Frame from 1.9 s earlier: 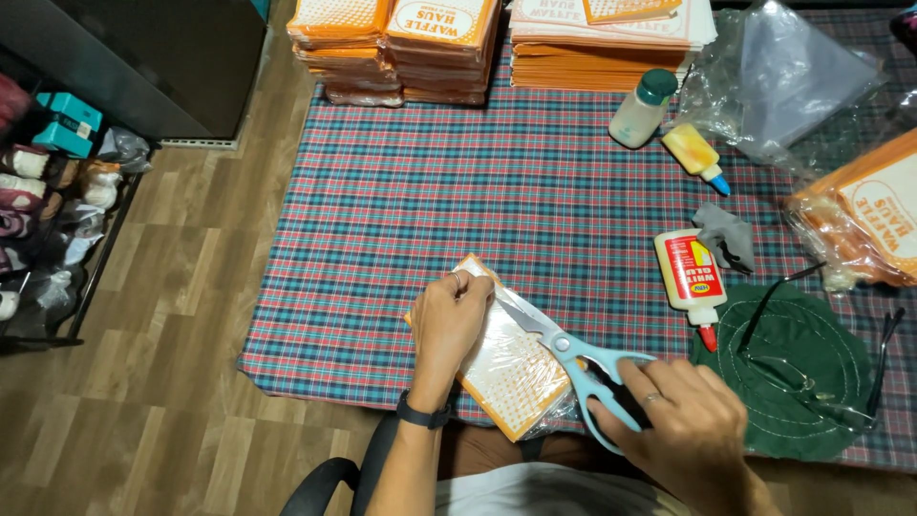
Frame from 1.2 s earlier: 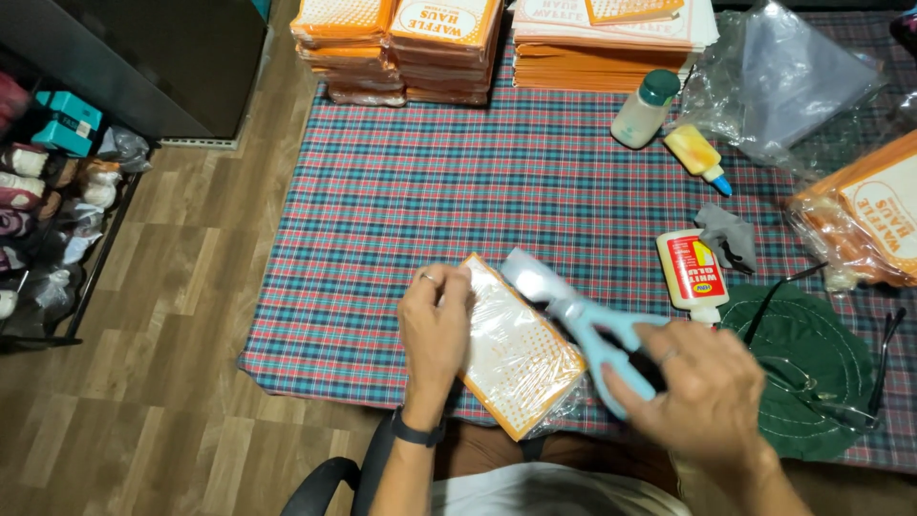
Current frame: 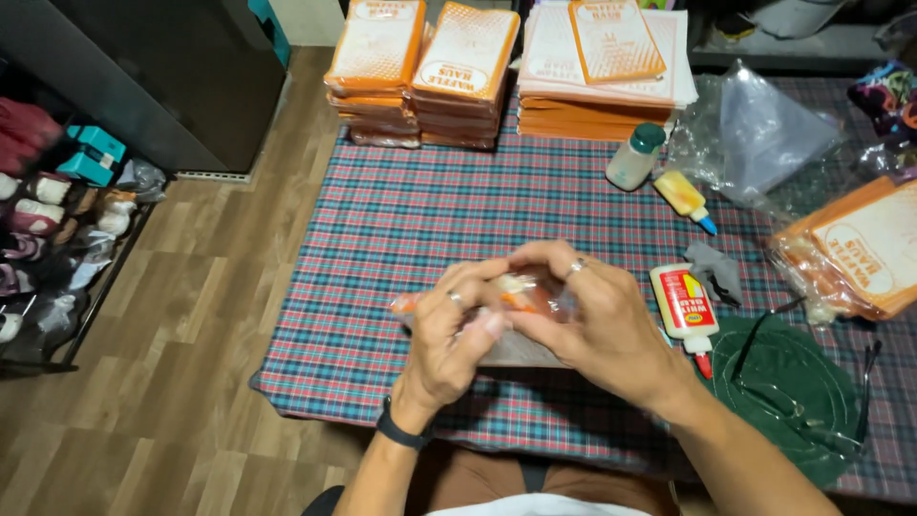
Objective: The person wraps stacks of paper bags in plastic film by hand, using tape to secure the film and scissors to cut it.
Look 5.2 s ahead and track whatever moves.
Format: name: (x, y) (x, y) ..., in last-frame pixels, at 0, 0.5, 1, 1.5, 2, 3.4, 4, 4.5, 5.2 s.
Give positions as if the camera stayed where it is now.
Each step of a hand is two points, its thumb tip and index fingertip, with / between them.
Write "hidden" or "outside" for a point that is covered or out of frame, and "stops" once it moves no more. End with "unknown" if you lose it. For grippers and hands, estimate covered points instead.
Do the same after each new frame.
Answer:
plastic-wrapped stack of orange and white paper bags: (502, 318) (469, 322) (466, 320) (463, 323) (474, 326) (497, 325) (494, 334) (504, 331) (486, 333)
small roll of clear tape: hidden hidden (444, 367) (409, 345) (442, 360) (469, 356) (452, 359) (453, 354) hidden
left hand: (504, 320)/(505, 314) (419, 344)/(437, 339) (460, 351)/(457, 346) (432, 327)/(455, 331) (470, 342)/(466, 344) (494, 339)/(481, 341) (480, 339)/(477, 348) (478, 332)/(481, 341) (449, 308)/(481, 321)
right hand: (512, 318)/(525, 266) (476, 323)/(460, 278) (471, 292)/(494, 305) (471, 312)/(456, 288) (480, 291)/(513, 305) (500, 309)/(500, 293) (508, 313)/(512, 311) (508, 308)/(507, 300) (507, 307)/(521, 311)

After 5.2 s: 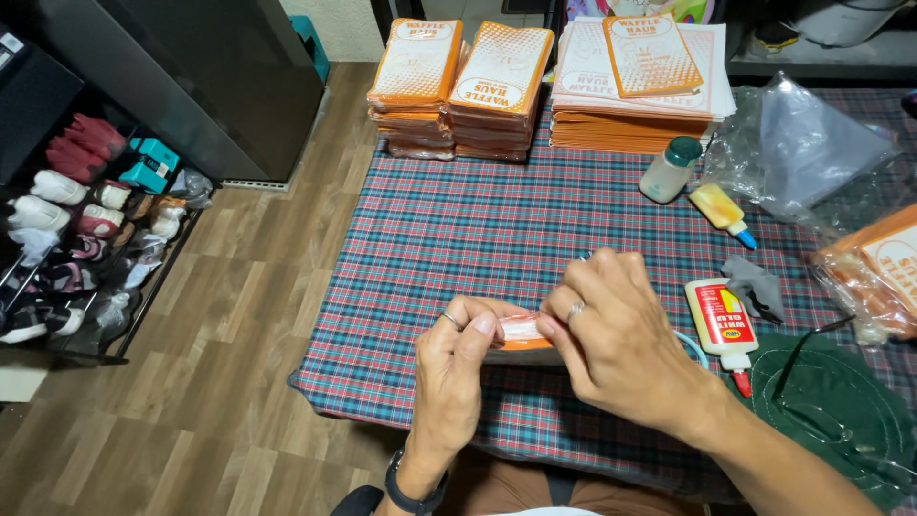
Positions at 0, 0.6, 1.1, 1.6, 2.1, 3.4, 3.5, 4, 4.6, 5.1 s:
plastic-wrapped stack of orange and white paper bags: (521, 340) (534, 335) (546, 328) (536, 325) (536, 327) (503, 402) (497, 413) (494, 384) (488, 394) (490, 391)
small roll of clear tape: hidden hidden (512, 377) (506, 368) (502, 371) (486, 509) outside (470, 494) (476, 501) (488, 494)
left hand: (487, 315)/(517, 328) (489, 315)/(512, 332) (535, 362)/(517, 360) (530, 357)/(509, 354) (526, 357)/(510, 356) (499, 515)/(505, 480) outside/(496, 497) (474, 501)/(485, 485) (483, 509)/(483, 486) (503, 502)/(493, 473)
right hand: (542, 316)/(556, 319) (543, 311)/(553, 310) (549, 295)/(551, 298) (555, 326)/(548, 299) (553, 331)/(546, 308) (533, 477)/(522, 458) (522, 488)/(513, 475) (512, 496)/(493, 474) (495, 489)/(489, 474) (502, 490)/(490, 471)

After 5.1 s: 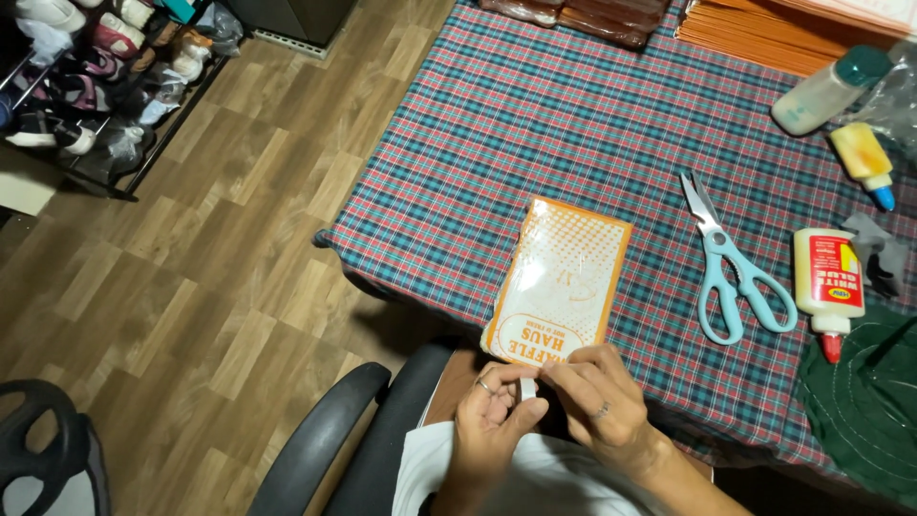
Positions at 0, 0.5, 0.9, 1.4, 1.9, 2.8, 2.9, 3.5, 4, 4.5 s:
plastic-wrapped stack of orange and white paper bags: (560, 285) (563, 284) (562, 284) (562, 286) (562, 289) (669, 207) (684, 200) (712, 180) stops
left hand: (543, 401)/(536, 372) (553, 407)/(545, 374) (554, 412)/(544, 379) (531, 392)/(522, 383) (535, 394)/(522, 379) (669, 147)/(639, 204) (698, 103)/(662, 170) (763, 49)/(719, 125) (770, 45)/(721, 124) (776, 51)/(726, 127)
right hand: (558, 386)/(550, 364) (558, 374)/(543, 348) (543, 364)/(547, 371) (542, 351)/(551, 362) (560, 391)/(564, 380) (712, 189)/(700, 181) (726, 161)/(711, 161) (740, 124)/(742, 120) (739, 143)/(723, 126) (739, 159)/(722, 145)

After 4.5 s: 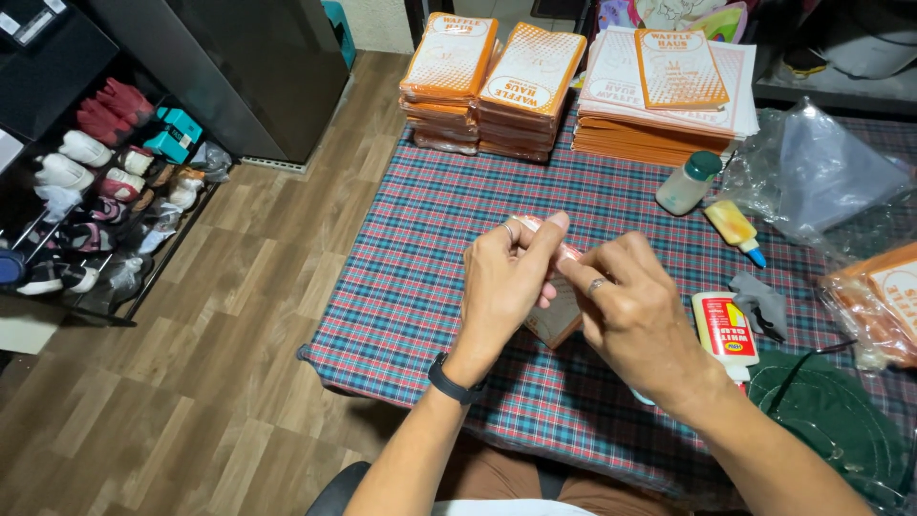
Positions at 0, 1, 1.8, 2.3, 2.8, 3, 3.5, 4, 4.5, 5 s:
light blue scissors: (642, 394) (642, 394) (642, 394) (642, 394) (642, 394) (642, 394) (642, 394) (642, 394) (639, 304) (638, 349)
plastic-wrapped stack of orange and white paper bags: (556, 298) (539, 288) (536, 290) (539, 289) (549, 291) (554, 291) (527, 323) (503, 349) (505, 348) (510, 346)
small roll of clear tape: hidden hidden hidden (504, 293) (528, 295) (538, 295) hidden hidden hidden hidden
left hand: (567, 215)/(558, 259) (540, 256)/(534, 288) (528, 267)/(535, 289) (531, 276)/(518, 281) (542, 269)/(538, 273) (547, 270)/(545, 262) (553, 307)/(553, 304) (545, 328)/(534, 340) (549, 330)/(536, 341) (546, 323)/(541, 336)
right hand: (574, 279)/(561, 270) (551, 272)/(551, 269) (542, 286)/(545, 267) (548, 279)/(551, 265) (545, 257)/(556, 255) (547, 257)/(568, 262) (575, 296)/(578, 290) (550, 325)/(558, 305) (604, 335)/(628, 321) (649, 419)/(639, 416)

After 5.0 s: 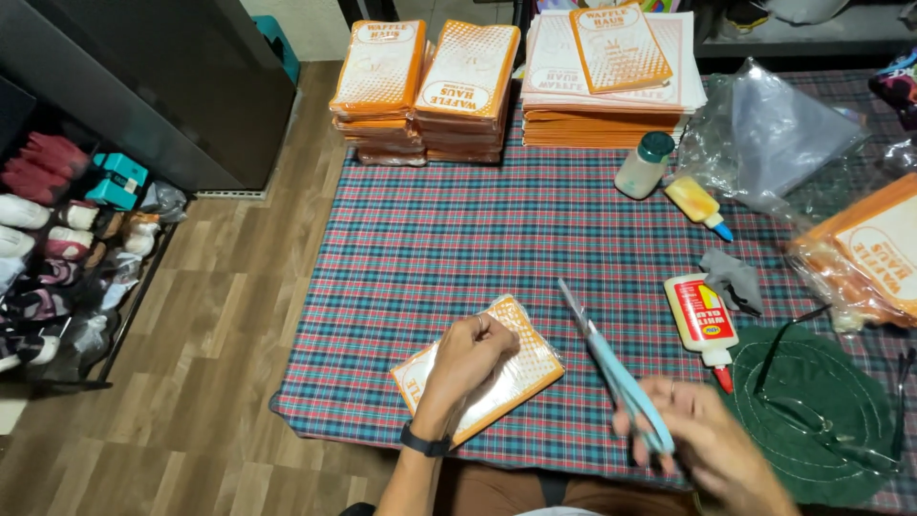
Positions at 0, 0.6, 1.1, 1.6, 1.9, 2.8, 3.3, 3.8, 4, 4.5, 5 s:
light blue scissors: (606, 358) (566, 407) (636, 341) (609, 323) stops
plastic-wrapped stack of orange and white paper bags: (479, 370) (480, 372) (482, 369) (480, 390) (472, 413) (499, 369) (505, 367) (509, 379) (512, 381) (495, 400) (494, 407)
small roll of clear tape: hidden hidden (473, 296) (498, 284) (495, 295) (456, 397) (459, 400) (440, 370) (431, 353) (439, 446) (538, 458)
left hand: (513, 339)/(509, 354) (515, 336)/(505, 351) (487, 295)/(490, 306) (514, 281)/(495, 284) (509, 288)/(488, 291) (496, 400)/(451, 374) (500, 400)/(451, 376) (470, 365)/(428, 351) (458, 341)/(422, 334) (477, 434)/(440, 403) (572, 482)/(540, 424)
right hand: (634, 417)/(625, 414) (584, 438)/(577, 465) (625, 406)/(640, 390) (529, 386)/(556, 343) (519, 396)/(533, 368) (532, 360)/(536, 331) (543, 364)/(550, 344) (534, 386)/(551, 364) (535, 385)/(555, 371) (553, 415)/(561, 383) (548, 439)/(534, 417)

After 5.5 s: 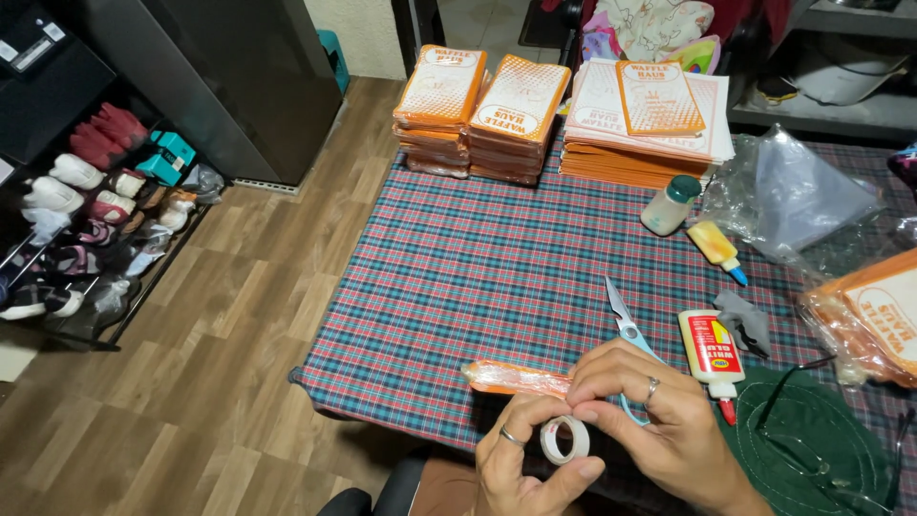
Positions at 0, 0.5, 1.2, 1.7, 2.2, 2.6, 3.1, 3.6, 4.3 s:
light blue scissors: (633, 337) (633, 337) (633, 337) (633, 337) (633, 337) (633, 337) (638, 348) (624, 433) (601, 470)
plastic-wrapped stack of orange and white paper bags: (527, 386) (531, 400) (533, 392) (540, 360) (545, 333) (508, 378) (493, 400) stops
small roll of clear tape: (565, 439) (543, 448) (530, 457) (539, 412) (556, 379) (546, 383) (534, 387) hidden hidden
left hand: (597, 461)/(567, 410) (572, 440)/(537, 472) (564, 440)/(546, 442) (567, 390)/(554, 389) (583, 374)/(569, 360) (574, 371)/(560, 366) (562, 376)/(554, 381) (555, 386)/(563, 382) (553, 389)/(561, 393)
right hand: (581, 405)/(568, 400) (597, 376)/(594, 393) (570, 368)/(583, 390) (590, 391)/(588, 350) (592, 359)/(598, 339) (585, 371)/(585, 358) (633, 397)/(668, 371) (661, 484)/(634, 474) outside

